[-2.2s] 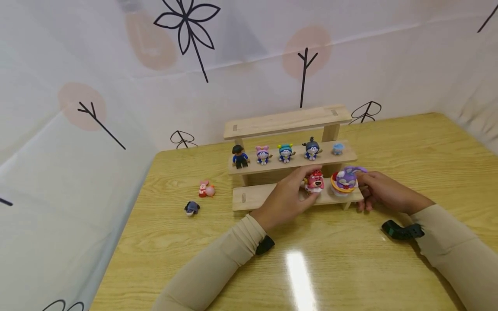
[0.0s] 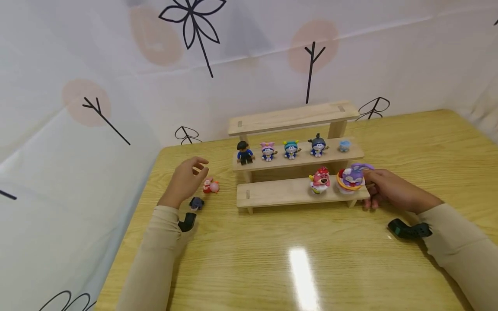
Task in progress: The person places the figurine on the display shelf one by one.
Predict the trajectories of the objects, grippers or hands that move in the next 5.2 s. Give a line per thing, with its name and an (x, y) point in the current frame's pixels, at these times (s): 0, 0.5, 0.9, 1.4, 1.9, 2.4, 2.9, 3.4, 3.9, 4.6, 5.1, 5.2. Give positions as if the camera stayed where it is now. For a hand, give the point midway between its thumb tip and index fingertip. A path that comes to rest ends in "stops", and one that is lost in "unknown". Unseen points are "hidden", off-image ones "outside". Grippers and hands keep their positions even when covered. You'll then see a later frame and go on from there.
pink Piglet figurine: (207, 186) (207, 186) (207, 184) (206, 183) (206, 182) (205, 180) (200, 165) (202, 152) (221, 154) (260, 161) (282, 172) (284, 175)
left hand: (215, 166) (216, 177) (217, 180) (217, 183) (218, 183) (217, 182) (212, 164) (211, 148) (229, 149) (271, 157) (292, 171) (294, 174)

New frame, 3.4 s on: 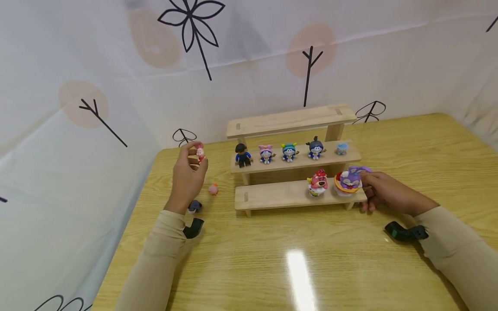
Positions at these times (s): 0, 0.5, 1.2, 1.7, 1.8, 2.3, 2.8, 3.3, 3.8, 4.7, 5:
pink Piglet figurine: (200, 154) (219, 157) (258, 163) (280, 175) (282, 177) (287, 185) (290, 188) stops
left hand: (209, 151) (228, 152) (269, 160) (290, 173) (292, 176) (297, 185) (300, 188) (302, 187) (293, 180) (235, 162) (222, 163)

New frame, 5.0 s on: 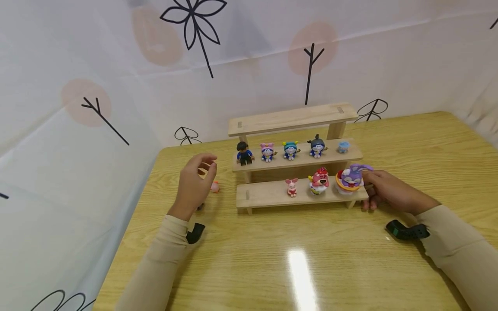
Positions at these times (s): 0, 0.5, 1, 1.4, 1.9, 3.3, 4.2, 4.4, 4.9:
round pink flamingo figurine: (216, 187) (216, 187) (215, 185) (214, 185) (215, 185) (216, 161) (248, 170) (258, 174) (268, 188)
left hand: (223, 161) (223, 173) (225, 182) (225, 183) (226, 184) (227, 158) (259, 170) (268, 173) (278, 187)

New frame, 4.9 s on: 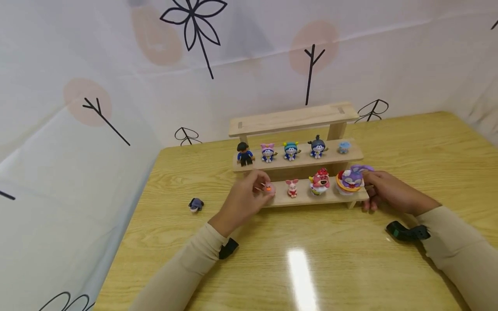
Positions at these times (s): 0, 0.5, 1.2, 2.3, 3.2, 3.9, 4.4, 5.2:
left hand: (278, 187) (281, 191) (282, 190) (281, 187) (251, 183) (208, 185) (206, 201) (208, 205)

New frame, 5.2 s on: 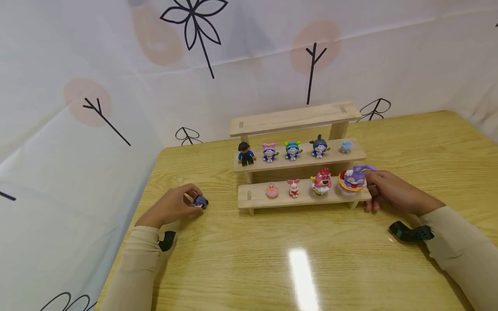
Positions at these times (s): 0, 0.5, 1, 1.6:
dark blue-gray donkey figurine: (200, 202) (210, 198) (233, 198) (252, 195)
left hand: (209, 205) (220, 200) (241, 201) (260, 198)

